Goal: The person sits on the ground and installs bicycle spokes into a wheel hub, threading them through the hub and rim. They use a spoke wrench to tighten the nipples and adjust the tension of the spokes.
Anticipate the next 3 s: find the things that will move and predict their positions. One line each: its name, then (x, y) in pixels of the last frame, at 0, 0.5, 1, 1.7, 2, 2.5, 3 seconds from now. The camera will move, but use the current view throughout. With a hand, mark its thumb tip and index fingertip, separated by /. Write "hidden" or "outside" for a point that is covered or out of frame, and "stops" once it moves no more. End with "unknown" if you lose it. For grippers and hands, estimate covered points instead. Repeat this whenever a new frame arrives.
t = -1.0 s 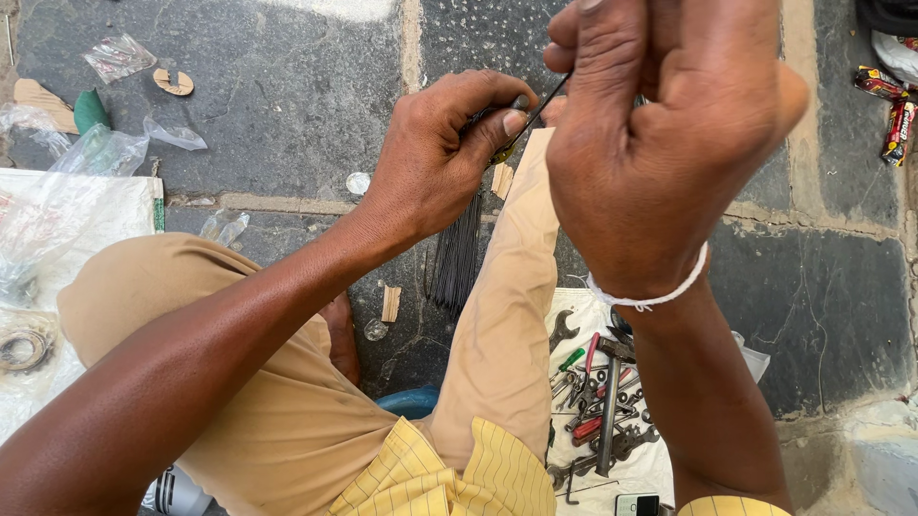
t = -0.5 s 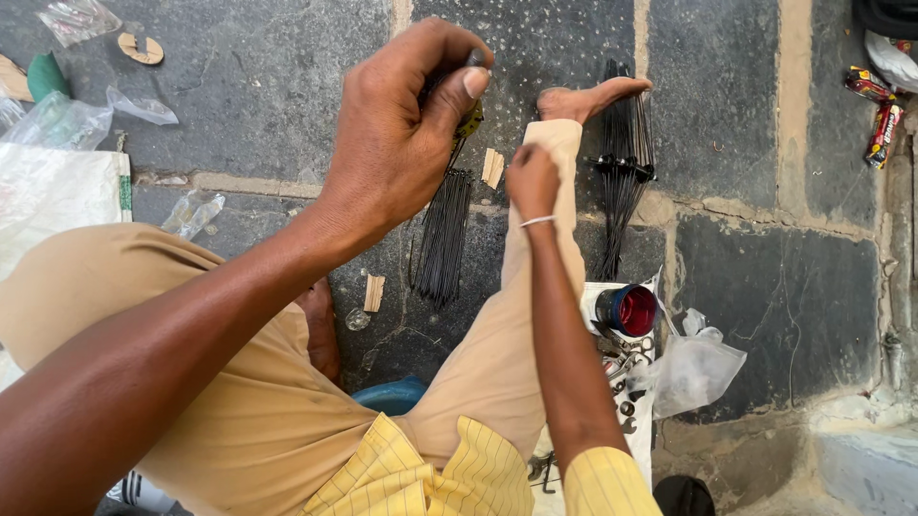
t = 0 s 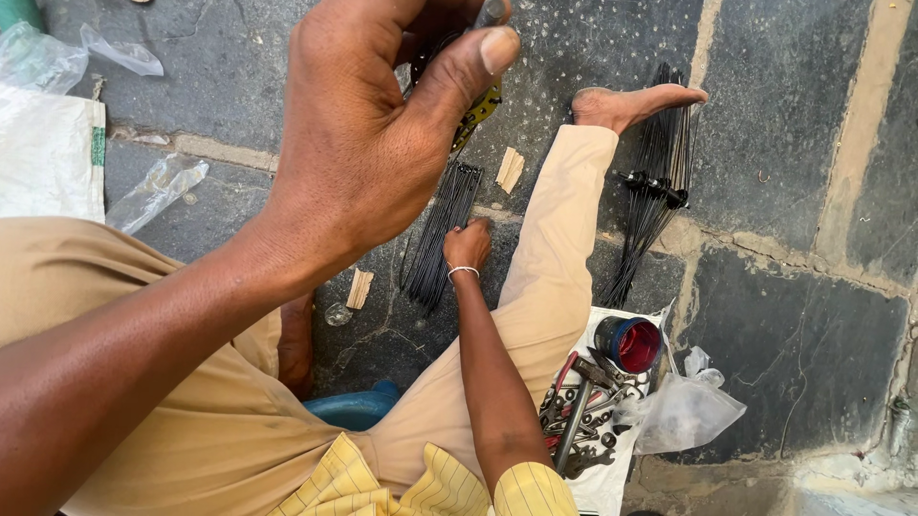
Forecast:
yellow-black bicycle wheel hub: (478, 103) (475, 127) (505, 171) (516, 183) (505, 174) (512, 179) (508, 184)
small bunch of black spokes: hidden (495, 209) (911, 165) (739, 113) (611, 118) (803, 138) (740, 144)
left hand: (494, 58)/(477, 44) (503, 78)/(495, 68) (535, 133)/(549, 103) (554, 149)/(570, 126) (534, 137)/(547, 118) (542, 135)/(563, 119) (538, 147)/(553, 132)
right hand: (460, 223)/(472, 221) (491, 211)/(494, 215) outside outside/(778, 5) (593, 139)/(600, 135) outside (808, 85)/(835, 66)

